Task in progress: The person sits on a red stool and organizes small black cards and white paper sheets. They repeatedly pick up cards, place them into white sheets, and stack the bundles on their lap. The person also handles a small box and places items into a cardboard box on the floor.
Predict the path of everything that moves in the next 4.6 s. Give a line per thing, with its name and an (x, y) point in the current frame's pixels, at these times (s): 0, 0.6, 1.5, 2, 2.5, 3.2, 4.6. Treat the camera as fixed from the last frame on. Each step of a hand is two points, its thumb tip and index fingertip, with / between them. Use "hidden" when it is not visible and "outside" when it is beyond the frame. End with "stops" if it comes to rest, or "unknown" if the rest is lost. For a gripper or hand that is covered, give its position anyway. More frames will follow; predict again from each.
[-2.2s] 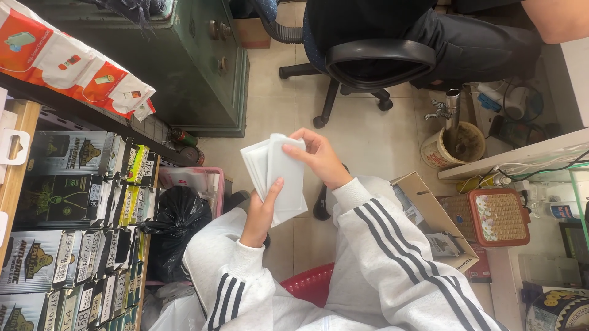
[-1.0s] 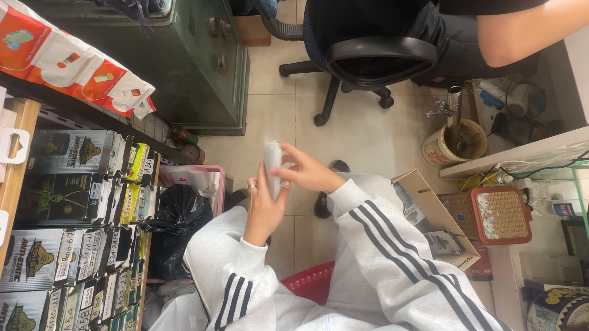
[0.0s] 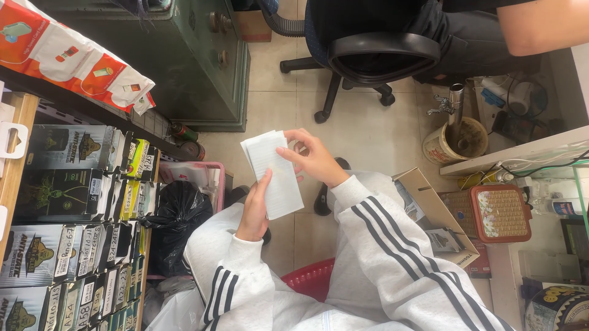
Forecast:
stack of white paper sleeves: (273, 173) (258, 169) (263, 170) (259, 164) (263, 167) (293, 184) (278, 186)
black screen protector card with gold logo: hidden hidden hidden (287, 121) (307, 106) (318, 113) (272, 131)
single white paper sleeve: hidden (286, 162) (290, 176) (286, 170) (298, 157) (296, 184) hidden
left hand: (274, 167)/(288, 165) (276, 168)/(281, 168) (290, 174)/(288, 176) (285, 171)/(282, 170) (261, 167)/(225, 148) (291, 172)/(295, 172) (260, 169)/(270, 169)
right hand: (277, 152)/(274, 138) (290, 132)/(289, 122) (295, 134)/(294, 138) (293, 130)/(291, 134) (314, 114)/(308, 119) (335, 100)/(335, 111) (280, 155)/(262, 142)

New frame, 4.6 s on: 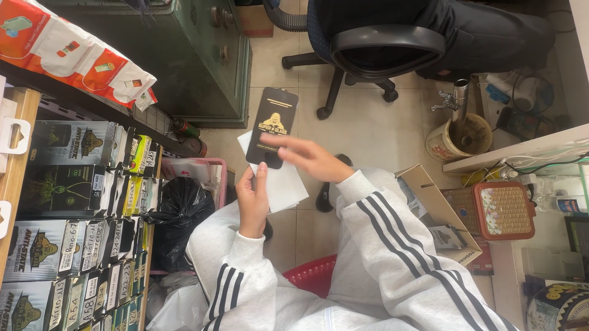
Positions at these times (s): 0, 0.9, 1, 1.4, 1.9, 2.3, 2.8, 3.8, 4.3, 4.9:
stack of white paper sleeves: (279, 182) (281, 184) (282, 184) (289, 186) (282, 186) (290, 187) (283, 187) (282, 184) stops
black screen protector card with gold logo: (272, 127) (276, 128) (277, 128) (292, 135) (280, 131) (292, 136) (282, 132) (280, 131) (275, 129) (272, 128)
left hand: (261, 165)/(271, 166) (266, 166)/(273, 165) (267, 163)/(275, 164) (276, 166)/(283, 171) (266, 163)/(275, 164) (275, 169)/(281, 173) (267, 166)/(274, 164) (266, 165)/(272, 164) (261, 164)/(269, 164) (260, 162)/(269, 165)
right hand: (280, 151)/(262, 138) (274, 168)/(255, 158) (275, 168)/(257, 161) (306, 118)/(306, 91) (275, 174)/(257, 159) (304, 117)/(306, 90) (275, 179)/(255, 163) (275, 164)/(258, 148) stops

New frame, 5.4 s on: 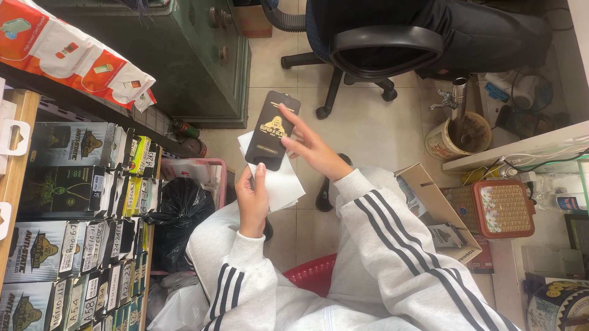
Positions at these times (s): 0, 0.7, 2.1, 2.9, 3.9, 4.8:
black screen protector card with gold logo: (273, 129) (268, 127) (276, 132) (287, 135) (278, 132) (280, 133)
right hand: (281, 139)/(280, 103) (282, 140)/(274, 111) (273, 162)/(261, 134) (287, 132)/(285, 103) (277, 151)/(267, 124) (286, 132)/(287, 99)

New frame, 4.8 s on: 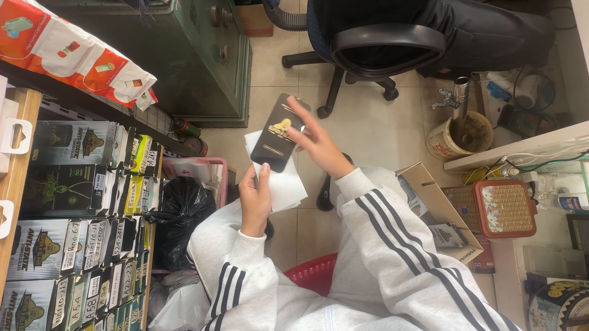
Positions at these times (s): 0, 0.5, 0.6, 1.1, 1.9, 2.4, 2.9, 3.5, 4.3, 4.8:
black screen protector card with gold logo: (281, 132) (262, 127) (261, 127) (265, 126) (280, 132) (282, 132) (281, 134) (284, 133) (284, 133) (276, 132)
left hand: (264, 161)/(272, 161) (251, 158)/(262, 159) (250, 156)/(262, 159) (253, 160)/(263, 165) (264, 160)/(273, 162) (265, 164)/(272, 163) (266, 161)/(273, 161) (267, 165)/(273, 164) (267, 165)/(272, 164) (259, 161)/(270, 162)
right hand: (287, 131)/(288, 98) (274, 168)/(257, 160) (278, 169)/(262, 165) (278, 164)/(266, 166) (279, 147)/(269, 120) (279, 147)/(266, 130) (278, 150)/(269, 123) (283, 140)/(271, 119) (277, 152)/(264, 134) (275, 150)/(265, 126)

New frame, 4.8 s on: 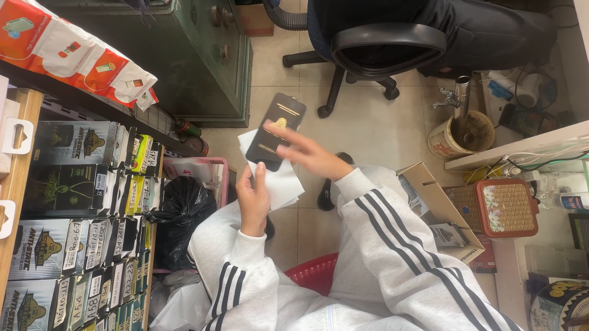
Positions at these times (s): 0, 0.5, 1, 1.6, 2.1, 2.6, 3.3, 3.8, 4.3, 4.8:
black screen protector card with gold logo: (276, 131) (281, 132) (274, 131) (266, 127) (276, 131) (261, 129) (285, 133) stops
right hand: (275, 149)/(265, 126) (284, 135)/(274, 118) (283, 138)/(275, 111) (277, 160)/(261, 157) (287, 132)/(288, 98) (274, 178)/(255, 171) (290, 129)/(294, 94) (274, 163)/(257, 150) (283, 139)/(282, 106) (273, 164)/(257, 150)

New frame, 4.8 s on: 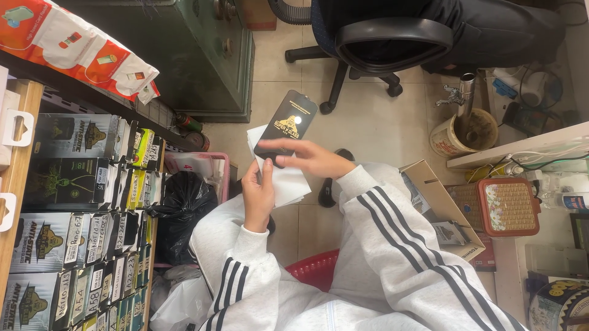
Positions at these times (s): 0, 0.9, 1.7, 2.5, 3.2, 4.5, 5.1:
black screen protector card with gold logo: (286, 128) (287, 127) (284, 128) (270, 124) (274, 126) (275, 124) (288, 129)
left hand: (267, 158)/(275, 160) (268, 158)/(275, 158) (266, 159)/(272, 154) (255, 157)/(264, 158) (258, 158)/(268, 160) (260, 158)/(268, 158) (269, 155)/(278, 158)
right hand: (275, 160)/(260, 145) (275, 163)/(259, 146) (275, 166)/(258, 150) (277, 168)/(259, 147) (291, 129)/(290, 96) (273, 168)/(256, 145) (288, 130)/(288, 99)

